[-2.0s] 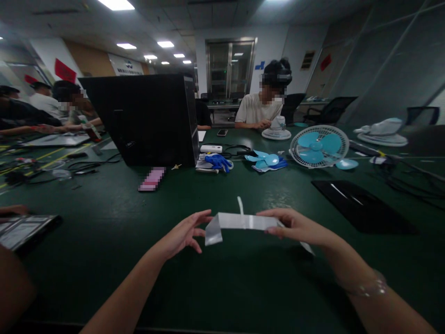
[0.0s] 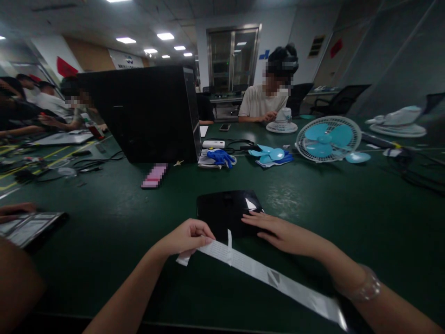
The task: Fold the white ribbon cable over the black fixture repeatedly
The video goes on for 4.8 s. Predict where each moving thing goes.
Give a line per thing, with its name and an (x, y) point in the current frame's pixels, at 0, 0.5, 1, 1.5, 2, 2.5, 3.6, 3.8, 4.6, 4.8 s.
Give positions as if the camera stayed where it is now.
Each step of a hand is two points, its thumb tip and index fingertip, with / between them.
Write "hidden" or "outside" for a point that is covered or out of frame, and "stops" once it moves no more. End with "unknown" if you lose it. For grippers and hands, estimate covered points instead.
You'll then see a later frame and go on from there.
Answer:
white ribbon cable: (256, 270) (250, 223) (249, 222) (248, 222) (248, 225) (249, 224) (350, 207) (367, 210) (362, 200) (326, 187)
glossy black fixture plate: (229, 213) (229, 213) (229, 213) (229, 213) (229, 213) (229, 213) (360, 200) (386, 208) stops
left hand: (212, 240)/(212, 241) (210, 223)/(210, 222) (211, 227)/(209, 226) (213, 232)/(197, 237) (212, 233)/(198, 236) (212, 226)/(198, 233) (202, 214)/(198, 224) (202, 215)/(198, 225) (201, 210)/(205, 215) (201, 208)/(209, 210)
right hand: (262, 237)/(242, 222) (269, 224)/(249, 218) (272, 226)/(249, 217) (249, 239)/(233, 225) (245, 237)/(230, 226) (245, 239)/(231, 218) (337, 199)/(355, 203) (355, 202)/(379, 208) (355, 200)/(364, 191) (321, 191)/(323, 174)

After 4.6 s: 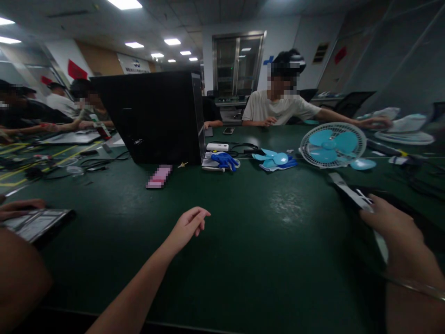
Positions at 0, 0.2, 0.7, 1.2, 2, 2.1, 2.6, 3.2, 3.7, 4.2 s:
white ribbon cable: (367, 207) (330, 192) (258, 228) (257, 234) (262, 251) (263, 254) (262, 275) (259, 245) (251, 227) (253, 226)
glossy black fixture plate: (386, 215) (386, 215) (386, 215) (386, 215) (291, 193) (266, 196) (239, 215) (234, 215) stops
left hand: (206, 211)/(209, 217) (205, 210)/(213, 212) (188, 202)/(217, 218) (217, 230)/(216, 234) (218, 238)/(213, 244) (219, 243)/(214, 249) (217, 246)/(216, 250) (216, 229)/(214, 235) (213, 218)/(213, 218) (210, 223)/(210, 222)
right hand: (360, 207)/(369, 198) (326, 197)/(328, 179) (274, 239)/(256, 219) (306, 206)/(305, 195) (297, 215)/(282, 202) (282, 222)/(264, 208) (265, 241)/(241, 235) (286, 235)/(267, 221) (254, 238)/(240, 218) (255, 230)/(236, 223)

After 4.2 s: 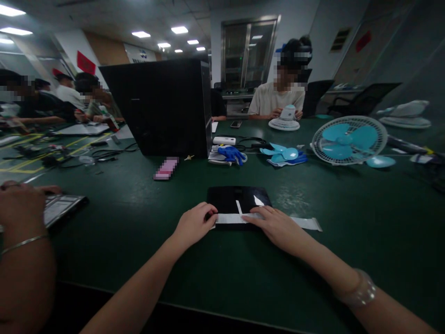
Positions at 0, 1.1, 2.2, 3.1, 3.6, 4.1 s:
white ribbon cable: (260, 220) (263, 219) (261, 219) (357, 208) (360, 204) (363, 199)
glossy black fixture plate: (240, 207) (240, 207) (241, 208) (355, 196) (407, 212) (407, 212)
left hand: (217, 215)/(217, 214) (214, 208)/(215, 212) (209, 202)/(211, 198) stops
right hand: (262, 224)/(243, 216) (258, 228)/(250, 201) (256, 229)/(246, 210) (341, 199)/(348, 199) unknown

